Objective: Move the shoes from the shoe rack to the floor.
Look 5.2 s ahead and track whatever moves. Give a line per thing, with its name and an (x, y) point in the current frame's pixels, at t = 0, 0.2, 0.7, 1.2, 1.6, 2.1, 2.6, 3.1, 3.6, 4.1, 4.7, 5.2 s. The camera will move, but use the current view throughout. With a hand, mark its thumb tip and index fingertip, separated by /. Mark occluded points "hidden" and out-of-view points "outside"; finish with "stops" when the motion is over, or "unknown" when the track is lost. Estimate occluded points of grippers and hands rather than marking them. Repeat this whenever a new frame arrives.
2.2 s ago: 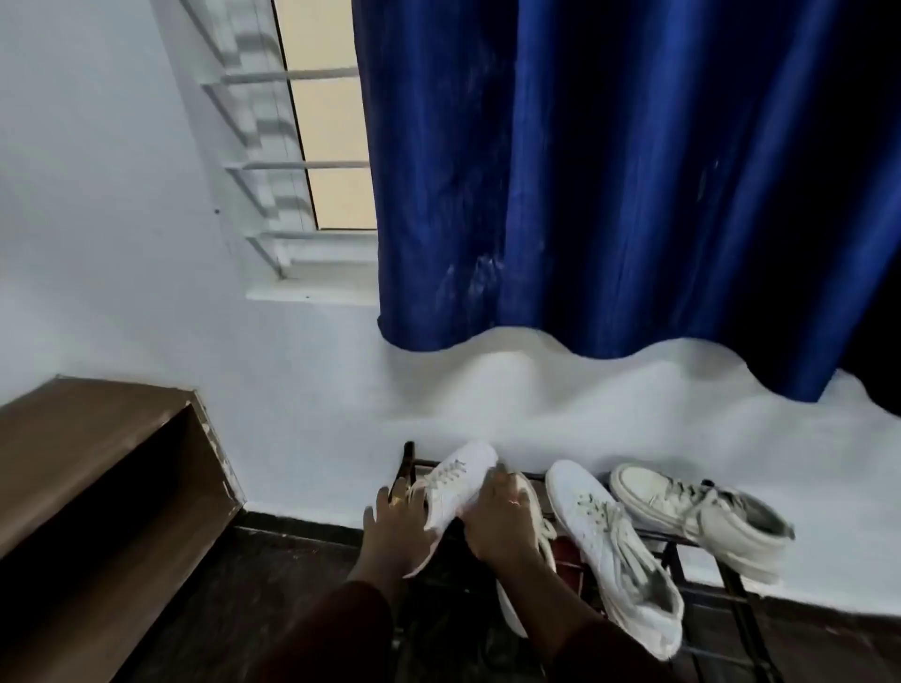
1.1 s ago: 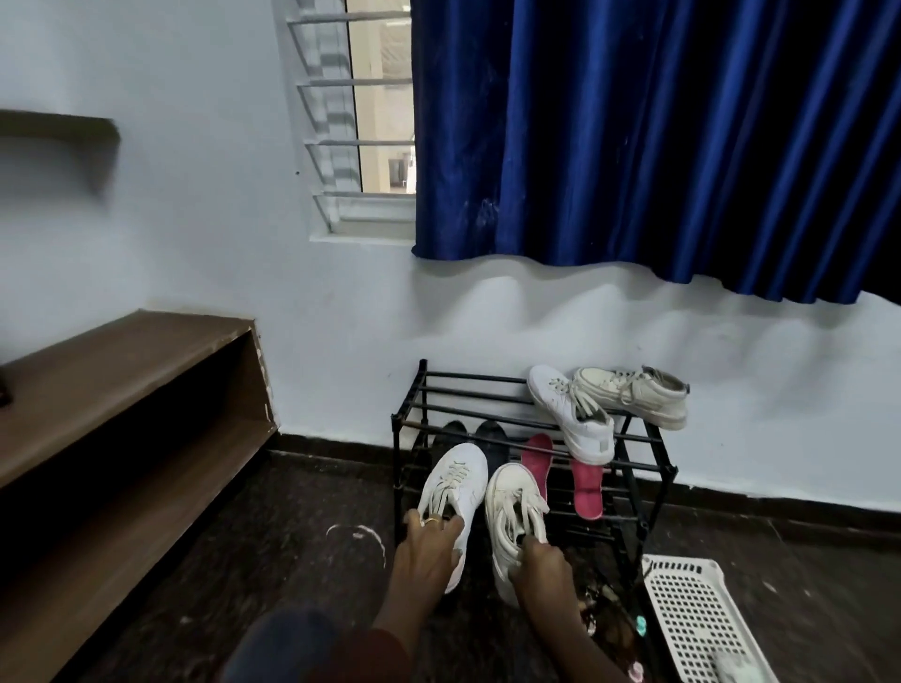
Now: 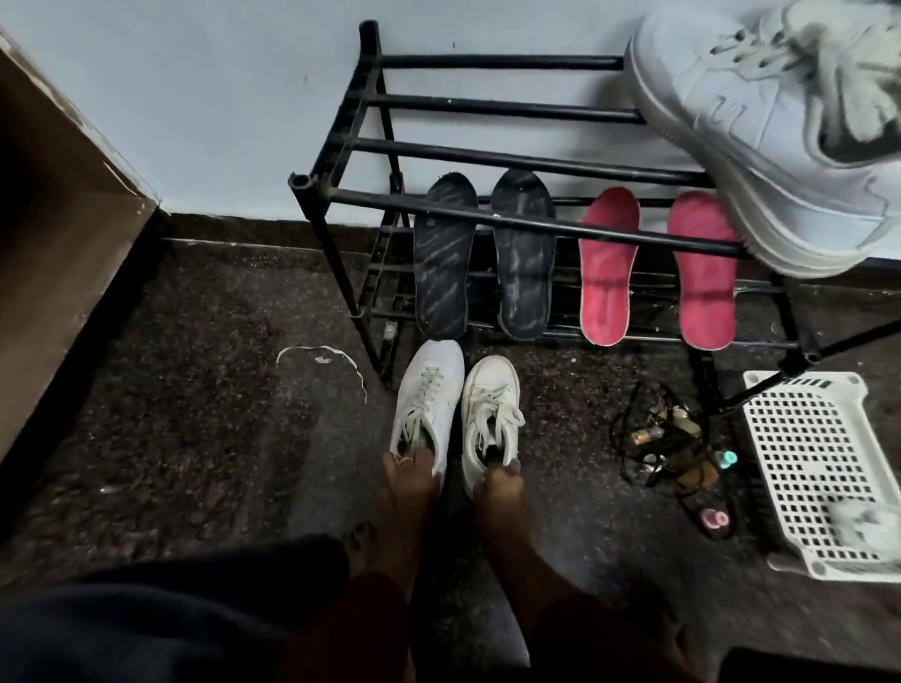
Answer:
white sneaker: (767, 138) (767, 138) (767, 138) (767, 138) (771, 123) (832, 157) outside (679, 589) (578, 425) (561, 420) (566, 437) (566, 437)
cream sneaker: (838, 25) (838, 25) (838, 25) (838, 25) (891, 75) outside outside (804, 578) (649, 429) (627, 426) (635, 453) (635, 453)
black slipper: (443, 256) (443, 256) (443, 256) (443, 256) (443, 256) (443, 256) (443, 256) (443, 256) (443, 256) (443, 256) (443, 256) (445, 231)
black slipper: (524, 255) (524, 255) (524, 255) (524, 255) (524, 255) (524, 255) (524, 255) (524, 255) (524, 255) (524, 255) (524, 255) (522, 231)
left hand: (433, 487)/(425, 469) (428, 498)/(421, 483) (462, 467)/(454, 452) outside/(884, 145) (875, 234)/(789, 191) (893, 298)/(822, 224) outside/(881, 439) outside/(635, 571) (584, 498)/(564, 456) (560, 497)/(542, 473) (513, 367)/(505, 365) (480, 293)/(405, 260)
right hand: (493, 476)/(489, 472) (477, 489)/(486, 483) (523, 492)/(523, 446) outside outside outside outside (757, 673)/(808, 671) (625, 530)/(641, 514) (616, 497)/(608, 487) (577, 394)/(578, 399) (491, 302)/(559, 263)

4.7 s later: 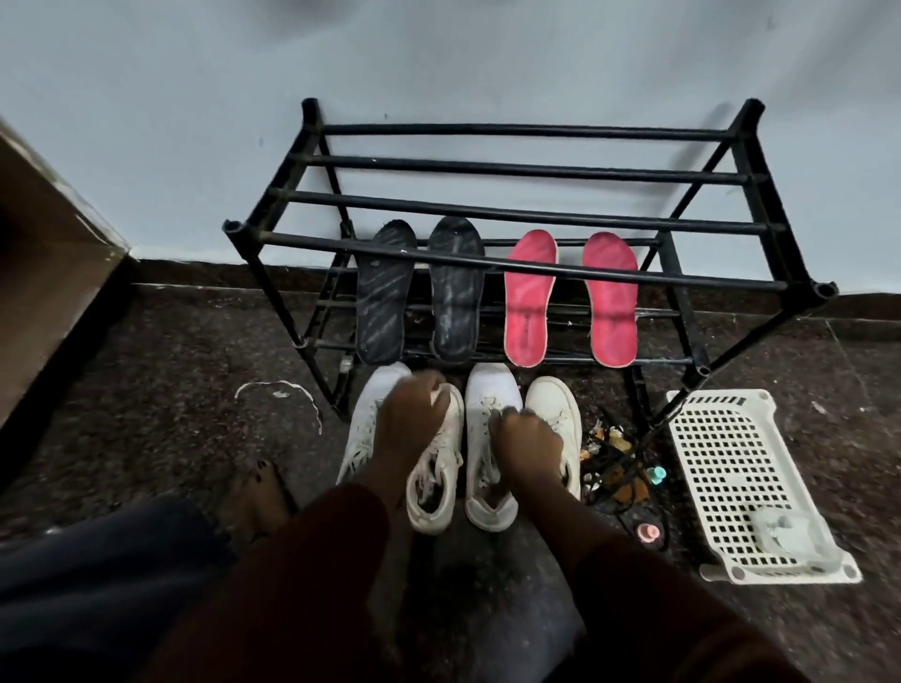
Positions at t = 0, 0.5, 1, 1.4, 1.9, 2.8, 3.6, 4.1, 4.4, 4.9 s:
black slipper: (384, 292) (383, 270) (371, 345) (338, 572) (348, 608) (373, 630) stops
black slipper: (456, 289) (450, 268) (440, 355) (411, 577) (424, 621) hidden hidden hidden (463, 644) (463, 644)
pink insole: (529, 299) (529, 299) (529, 299) (529, 299) (529, 299) (529, 299) (535, 275) (537, 329) (524, 478) (528, 632)
pink insole: (611, 299) (611, 299) (611, 299) (611, 299) (611, 299) (611, 299) (610, 278) (607, 351) (589, 506) (592, 639)
left hand: (445, 389)/(439, 388) (417, 324)/(350, 296) (412, 421)/(347, 386) (405, 654)/(307, 641) (406, 679)/(323, 676) (463, 466)/(416, 446) (523, 305)/(498, 286) (535, 389)/(501, 351) (527, 539)/(477, 487) outside/(484, 637)
right hand: (501, 412)/(506, 417) (427, 331)/(487, 296) (427, 443)/(478, 417) outside/(460, 630) outside/(484, 659) (556, 496)/(580, 478) (605, 319)/(639, 304) (575, 420)/(612, 402) (553, 575)/(593, 557) outside

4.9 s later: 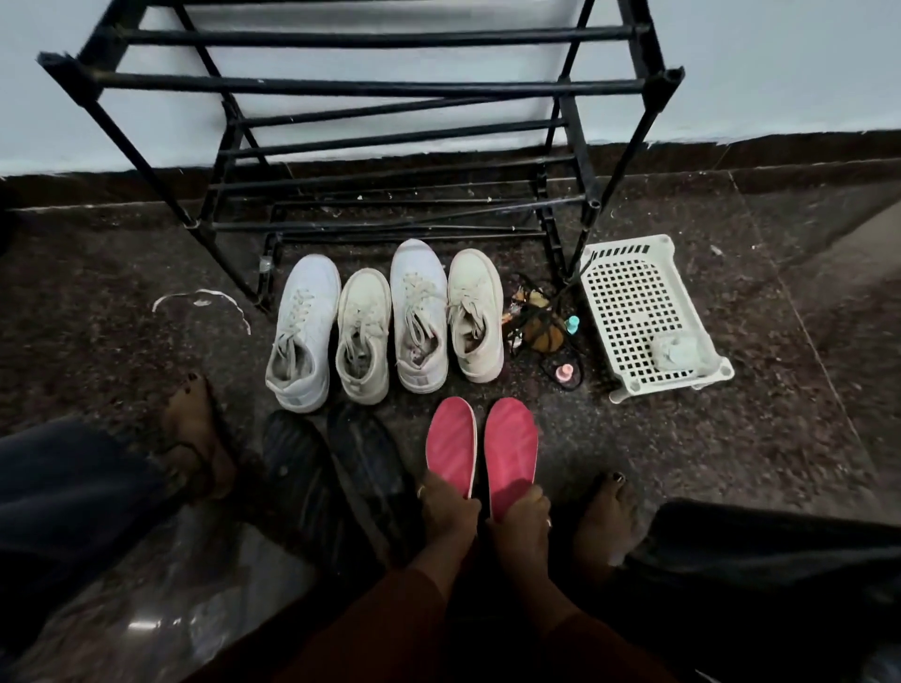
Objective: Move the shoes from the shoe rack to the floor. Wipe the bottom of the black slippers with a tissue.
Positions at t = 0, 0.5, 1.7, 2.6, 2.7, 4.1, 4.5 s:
black slipper: (307, 486) (307, 486) (307, 486) (307, 486) (307, 486) (278, 488) (214, 510)
pink insole: (510, 452) (500, 438) hidden (492, 441) stops
white tissue: (677, 352) (677, 352) hidden (523, 395) (492, 417) (377, 521) (350, 489)
left hand: (474, 504)/(423, 475) (478, 483)/(419, 455) (667, 326)/(669, 329) (528, 398)/(520, 406) (490, 415)/(487, 420) (324, 526)/(308, 532) (289, 488)/(304, 483)
right hand: (482, 516)/(524, 494) (497, 486)/(518, 482) (680, 346)/(675, 344) (526, 390)/(529, 383) (485, 413)/(488, 417) (389, 516)/(374, 503) (347, 511)/(342, 498)

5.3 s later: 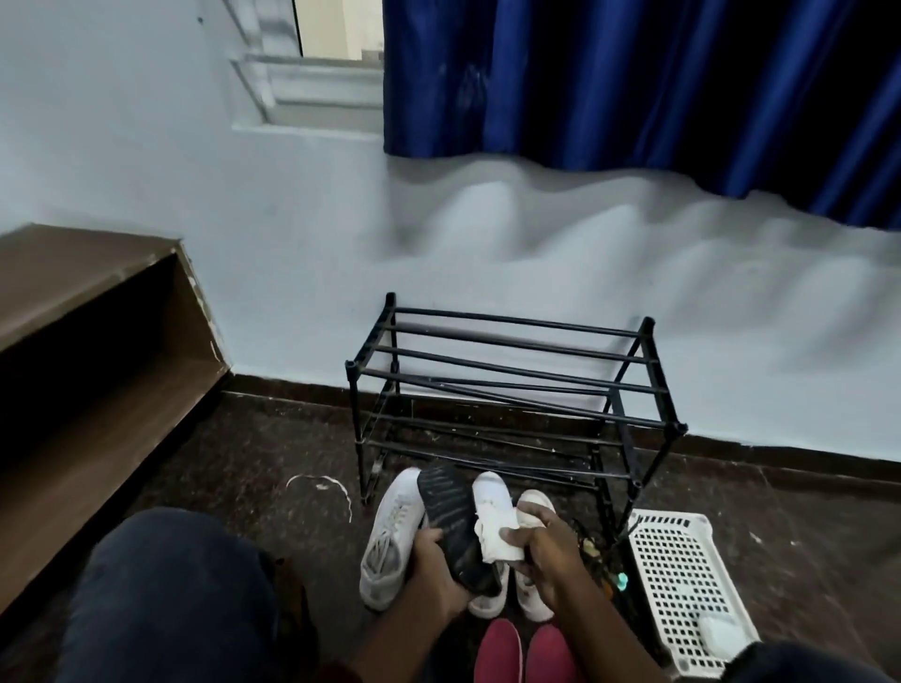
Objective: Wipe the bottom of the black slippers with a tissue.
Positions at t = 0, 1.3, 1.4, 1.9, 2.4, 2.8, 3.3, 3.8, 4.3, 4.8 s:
black slipper: (456, 527) (484, 405) (490, 398) (493, 375) (490, 374) (489, 377) (486, 381) (483, 382) (470, 366) (450, 359)
white tissue: (500, 534) (459, 491) (472, 475) (480, 450) (481, 447) (467, 462) (455, 454) (458, 425) (462, 416) (448, 430)
left hand: (444, 528)/(465, 527) (467, 422)/(512, 441) (470, 418)/(513, 436) (468, 398)/(511, 407) (467, 397)/(508, 408) (466, 397)/(512, 409) (462, 401)/(503, 418) (452, 400)/(498, 417) (452, 380)/(490, 396) (420, 385)/(471, 392)
right hand: (503, 540)/(508, 512) (478, 509)/(461, 480) (496, 495)/(472, 463) (495, 457)/(479, 444) (494, 446)/(478, 439) (480, 463)/(461, 452) (471, 456)/(453, 445) (473, 441)/(456, 422) (472, 428)/(460, 417) (462, 445)/(448, 429)

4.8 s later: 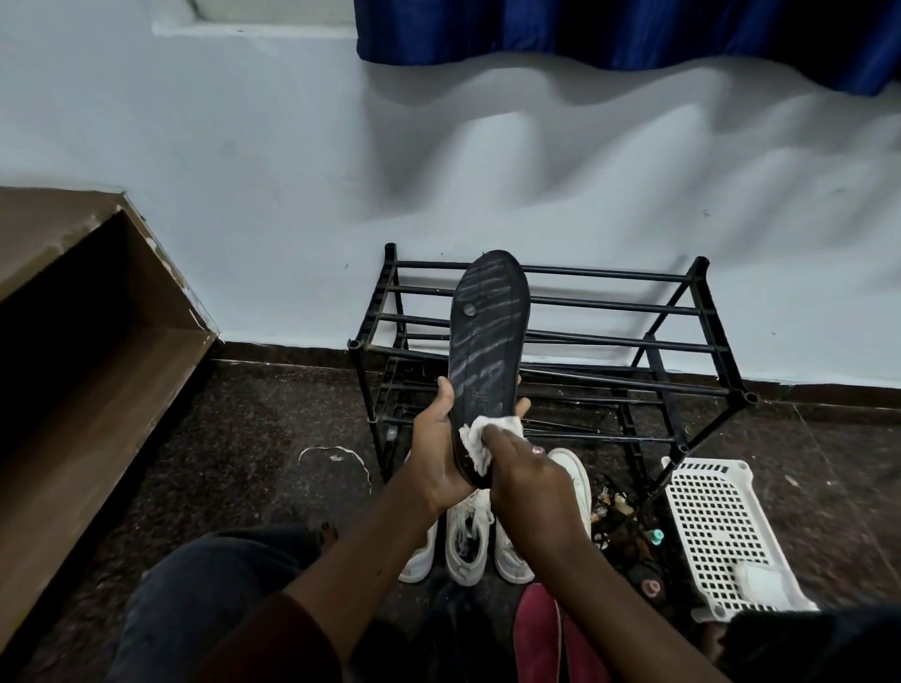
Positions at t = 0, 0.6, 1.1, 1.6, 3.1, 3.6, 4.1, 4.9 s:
black slipper: (486, 355) (469, 357) (483, 357) (492, 374) (505, 375) (509, 377) (491, 379) (491, 375)
white tissue: (487, 439) (490, 464) (445, 428) (451, 437) (471, 412) (475, 404) (459, 462) (454, 462)
left hand: (445, 379)/(508, 383) (426, 376)/(489, 374) (434, 363)/(509, 388) (466, 376)/(519, 397) (483, 399)/(522, 404) (486, 399)/(527, 402) (465, 393)/(513, 391) (435, 383)/(513, 394)
right hand: (507, 460)/(487, 437) (509, 477)/(481, 471) (460, 452)/(436, 432) (447, 432)/(452, 440) (480, 443)/(465, 436) (482, 427)/(469, 426) (468, 481)/(450, 483) (471, 477)/(446, 453)

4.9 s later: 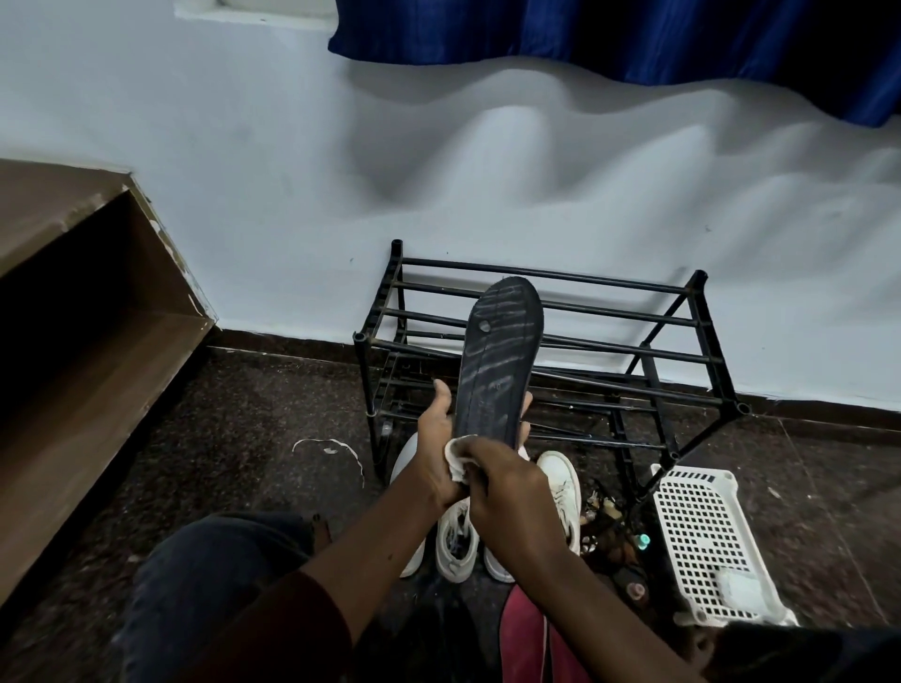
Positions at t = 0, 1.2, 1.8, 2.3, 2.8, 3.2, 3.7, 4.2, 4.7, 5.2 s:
black slipper: (496, 373) (518, 368) (513, 352) (489, 353) (495, 362) (502, 382) (475, 392) (480, 406) (471, 394) (485, 394)
white tissue: (459, 455) (493, 394) (517, 389) (495, 438) (501, 429) (562, 436) (570, 462) (565, 427) (474, 484) (486, 451)
left hand: (440, 379)/(517, 393) (473, 375)/(534, 389) (469, 372)/(536, 390) (450, 370)/(515, 380) (457, 378)/(522, 392) (488, 391)/(506, 387) (460, 386)/(509, 383) (451, 389)/(511, 392) (456, 390)/(509, 398) (447, 396)/(518, 407)
right hand: (475, 471)/(452, 446) (504, 403)/(490, 403) (509, 425)/(501, 407) (503, 477)/(481, 446) (507, 476)/(486, 449) (574, 443)/(570, 424) (574, 478)/(569, 447) (567, 443)/(563, 416) (502, 512)/(473, 491) (503, 453)/(495, 454)

